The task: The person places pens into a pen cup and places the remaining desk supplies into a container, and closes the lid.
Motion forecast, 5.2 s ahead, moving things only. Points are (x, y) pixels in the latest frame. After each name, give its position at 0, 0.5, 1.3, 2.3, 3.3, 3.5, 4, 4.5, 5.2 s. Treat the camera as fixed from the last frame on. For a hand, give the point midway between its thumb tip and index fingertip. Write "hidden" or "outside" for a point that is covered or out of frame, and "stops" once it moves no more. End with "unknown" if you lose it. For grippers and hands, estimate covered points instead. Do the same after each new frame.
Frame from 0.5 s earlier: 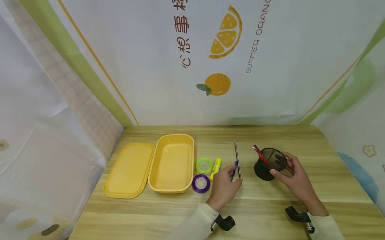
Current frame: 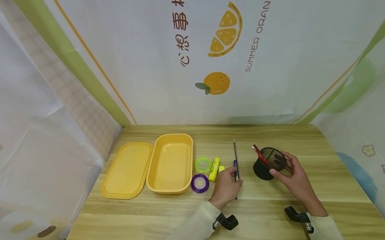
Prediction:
blue ballpoint pen: (235, 177) (242, 180) (244, 178) (241, 174) (241, 172) (242, 170) (236, 164) (233, 152) (240, 146)
black pencil with white eraser: (236, 159) (239, 158) (249, 160) stops
left hand: (237, 174) (243, 178) (240, 181) (240, 177) (240, 174) (241, 173) (235, 166) (229, 155) (234, 145)

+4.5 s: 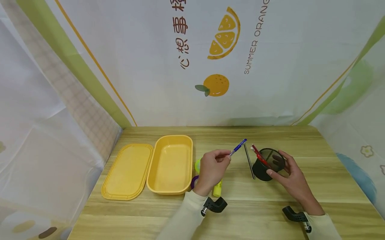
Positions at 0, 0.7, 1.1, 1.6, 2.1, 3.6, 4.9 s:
blue ballpoint pen: (232, 153) (239, 147) (245, 146) (253, 147) (262, 157) (264, 162) (264, 161)
left hand: (229, 155) (233, 146) (239, 144) (250, 145) (260, 153) (260, 159) (249, 162)

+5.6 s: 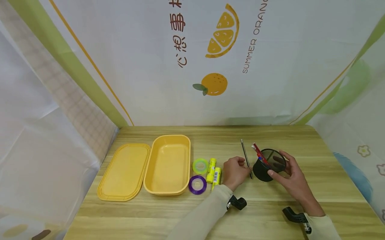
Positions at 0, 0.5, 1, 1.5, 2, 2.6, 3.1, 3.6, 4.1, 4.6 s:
black pencil with white eraser: (247, 159) (247, 159) (244, 159) (246, 159) (247, 155) (243, 153) (243, 150) (240, 144) (241, 138) (245, 139)
left hand: (246, 165) (247, 165) (246, 167) (244, 165) (245, 164) (242, 162) (240, 160) (237, 154) (233, 149) (234, 146)

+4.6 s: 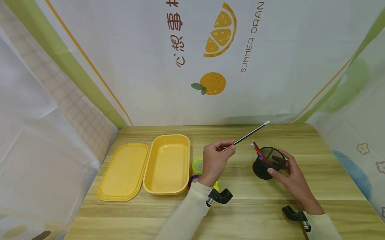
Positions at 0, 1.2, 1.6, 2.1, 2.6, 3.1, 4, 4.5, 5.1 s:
black pencil with white eraser: (244, 138) (258, 149) (261, 153) (262, 159) stops
left hand: (233, 145) (248, 144) (253, 148) (256, 152) (261, 158) (262, 159) (255, 153) (248, 153) (227, 152)

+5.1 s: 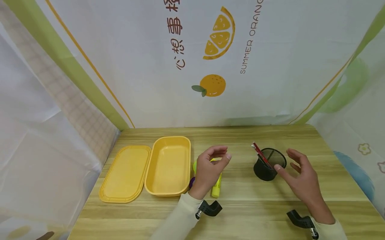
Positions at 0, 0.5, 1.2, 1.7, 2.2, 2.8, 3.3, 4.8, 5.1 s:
large yellow glue stick: (217, 185) (217, 185) (217, 185) (217, 185) (217, 185) (219, 181) (220, 178) (225, 174) (226, 173)
left hand: (227, 152) (204, 155) (168, 161) (151, 167) (149, 174) (149, 176) stops
right hand: (280, 157) (272, 162) (240, 174) (224, 181) (216, 186) (213, 185) (212, 185) (221, 180) (224, 177)

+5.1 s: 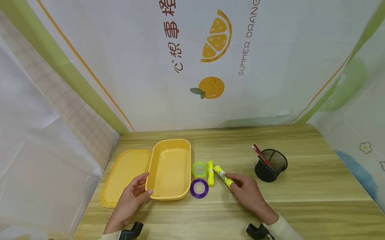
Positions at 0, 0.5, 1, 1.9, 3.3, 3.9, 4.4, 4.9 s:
large yellow glue stick: (225, 177) (226, 172) (220, 168) (199, 164) (177, 176) (165, 182) (165, 183) (163, 185)
right hand: (225, 180) (227, 175) (223, 173) (204, 165) (177, 164) (164, 169) (164, 171) (161, 173)

